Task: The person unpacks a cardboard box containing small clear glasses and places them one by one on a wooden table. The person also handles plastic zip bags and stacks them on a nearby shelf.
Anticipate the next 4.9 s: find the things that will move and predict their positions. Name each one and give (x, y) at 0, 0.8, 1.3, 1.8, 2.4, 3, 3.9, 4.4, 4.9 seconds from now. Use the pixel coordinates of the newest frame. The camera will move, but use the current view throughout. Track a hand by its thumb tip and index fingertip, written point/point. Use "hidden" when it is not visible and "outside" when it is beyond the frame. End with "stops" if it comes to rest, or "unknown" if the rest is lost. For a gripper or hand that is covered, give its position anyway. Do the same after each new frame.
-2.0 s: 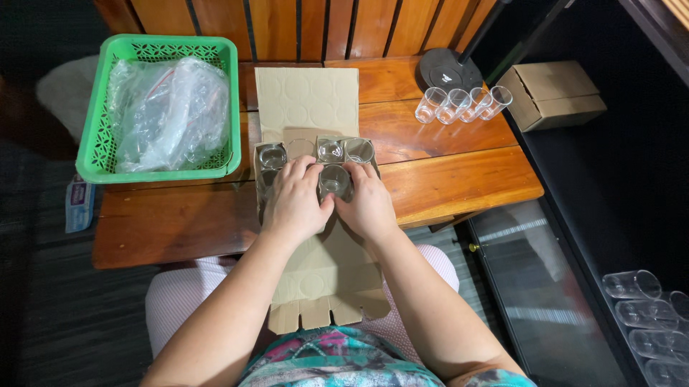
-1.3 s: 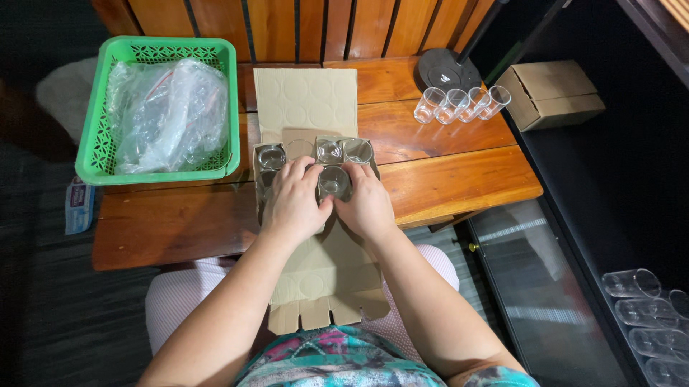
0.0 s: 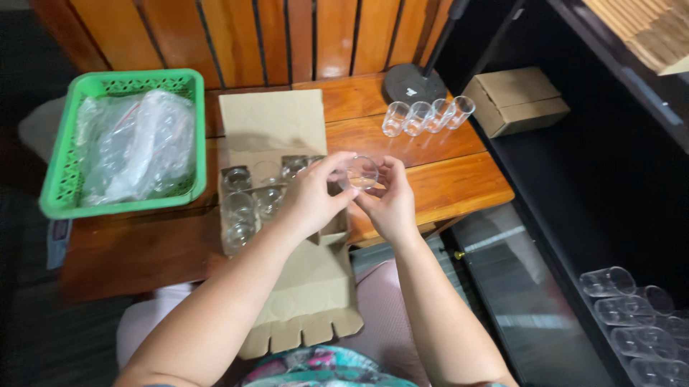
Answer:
small clear glass: (358, 175) (452, 160) (469, 136) (473, 129) (472, 130) (465, 132) stops
left hand: (353, 193)/(354, 156) (458, 172)/(451, 148) (469, 144)/(460, 135) (472, 138)/(461, 131) (474, 152)/(460, 137) (426, 204)/(427, 189) (257, 208)/(255, 192) (264, 212)/(254, 192) (263, 211)/(254, 193)
right hand: (349, 192)/(377, 162) (442, 169)/(465, 153) (457, 139)/(480, 131) (458, 134)/(482, 125) (470, 149)/(495, 128) (451, 152)/(464, 143) (267, 223)/(267, 196) stops

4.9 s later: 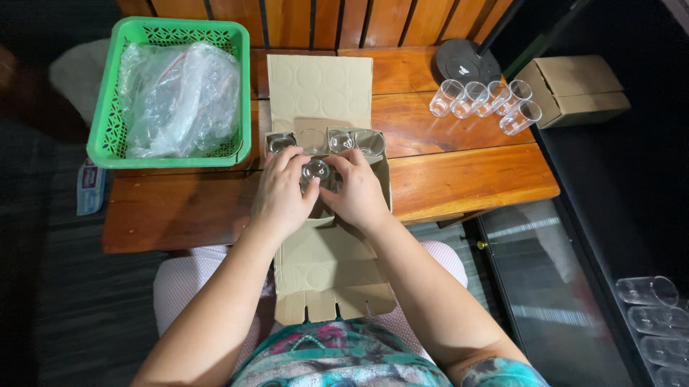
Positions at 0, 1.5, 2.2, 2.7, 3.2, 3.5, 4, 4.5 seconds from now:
small clear glass: (315, 173) (318, 173) (330, 159) (394, 152) (425, 155) (444, 155) (491, 144) (502, 124)
left hand: (317, 180)/(308, 161) (307, 175)/(307, 161) (307, 154)/(321, 140) (376, 136)/(382, 159) (435, 144)/(413, 146) (457, 160)/(428, 138) (499, 161)/(493, 129) (505, 142)/(492, 116)
right hand: (320, 191)/(325, 162) (319, 193)/(327, 163) (319, 178)/(340, 145) (384, 169)/(416, 137) (416, 176)/(449, 148) (447, 172)/(474, 145) (484, 155)/(511, 143) (493, 133)/(521, 123)

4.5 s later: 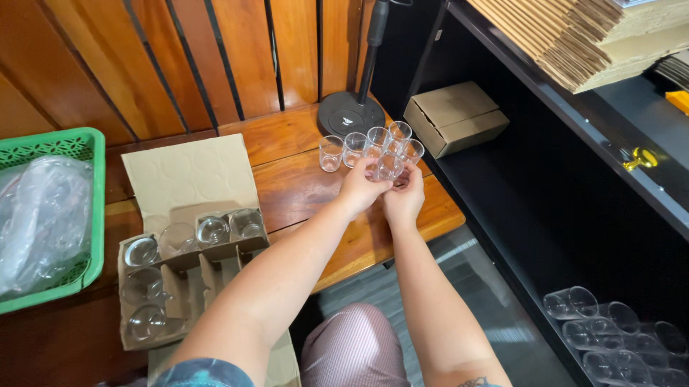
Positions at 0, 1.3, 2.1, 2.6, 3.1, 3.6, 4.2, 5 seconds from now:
small clear glass: (148, 321) (148, 321) (148, 321) (148, 321) (144, 320) (148, 319) (153, 316) (144, 299)
left hand: (393, 185)/(377, 161) (400, 182)/(378, 156) (238, 259)/(236, 236) (127, 313)/(121, 291) (125, 343)/(123, 317) (145, 340)/(129, 313) (153, 334)/(134, 310) (149, 308)/(134, 280)
right hand: (378, 180)/(401, 164) (377, 171)/(399, 166) (331, 200)/(340, 196) (191, 279)/(192, 268) (153, 340)/(144, 309) (156, 340)/(150, 305) (160, 338)/(159, 303) (145, 328)/(153, 283)

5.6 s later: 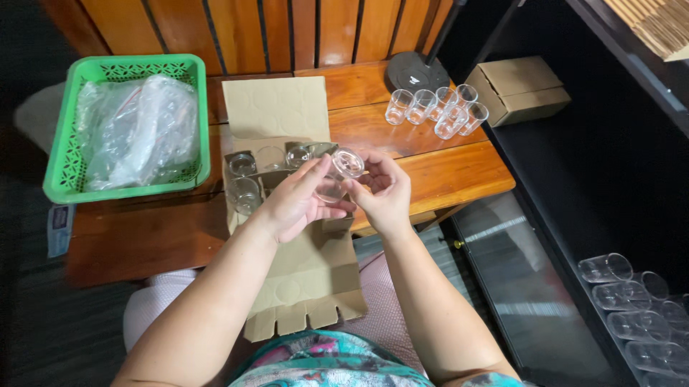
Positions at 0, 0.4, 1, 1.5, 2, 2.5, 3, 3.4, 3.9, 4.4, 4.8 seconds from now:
small clear glass: (340, 174) (358, 163) (406, 160) (430, 130) stops
left hand: (329, 155)/(342, 165) (365, 159)/(343, 139) (415, 174)/(401, 131) (430, 147)/(417, 126) (431, 141)/(418, 123) (429, 136)/(419, 126) (434, 144)/(419, 125) (296, 155)/(285, 138) (229, 215)/(216, 193) (230, 209)/(218, 185) (232, 210)/(223, 183)
right hand: (340, 181)/(354, 156) (360, 183)/(385, 148) (403, 169)/(425, 156) (427, 141)/(445, 127) (426, 135)/(442, 126) (425, 133)/(443, 129) (444, 141)/(447, 138) (415, 147)/(422, 146) (295, 173)/(300, 164) (243, 213)/(247, 179) (246, 214)/(250, 180)

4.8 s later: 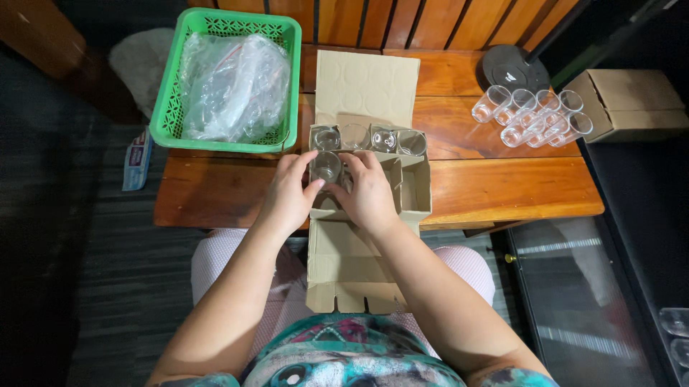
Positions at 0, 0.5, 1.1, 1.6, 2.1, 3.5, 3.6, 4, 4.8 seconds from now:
small clear glass: (325, 168) (326, 169) (326, 169) (327, 169) (336, 164) (502, 124) stops
left hand: (320, 182)/(315, 154) (320, 184)/(313, 152) (319, 185)/(310, 149) (320, 186)/(315, 155) (336, 185)/(326, 145) (504, 143)/(492, 118) (505, 143)/(492, 119) (507, 138)/(493, 117) (507, 138)/(490, 117)
right hand: (331, 189)/(342, 156) (330, 188)/(341, 155) (328, 188)/(341, 157) (331, 188)/(341, 159) (336, 185)/(349, 154) (490, 147)/(513, 134) (490, 145)/(511, 132) (498, 138)/(512, 131) (500, 138)/(512, 133)

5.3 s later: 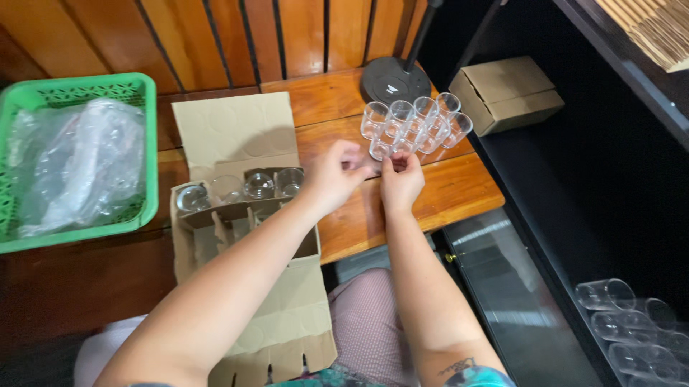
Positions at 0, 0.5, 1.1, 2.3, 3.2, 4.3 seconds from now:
small clear glass: (290, 182) (290, 182) (290, 185) (293, 181) (378, 171) (472, 154)
left hand: (368, 169)/(358, 148) (267, 182)/(267, 171) (278, 196)/(276, 173) (292, 196)/(286, 169) (382, 190)/(375, 154) (468, 172)/(455, 155)
right hand: (387, 158)/(394, 157) (337, 172)/(341, 166) (308, 192)/(299, 169) (293, 204)/(298, 170) (365, 193)/(392, 157) (457, 160)/(485, 150)

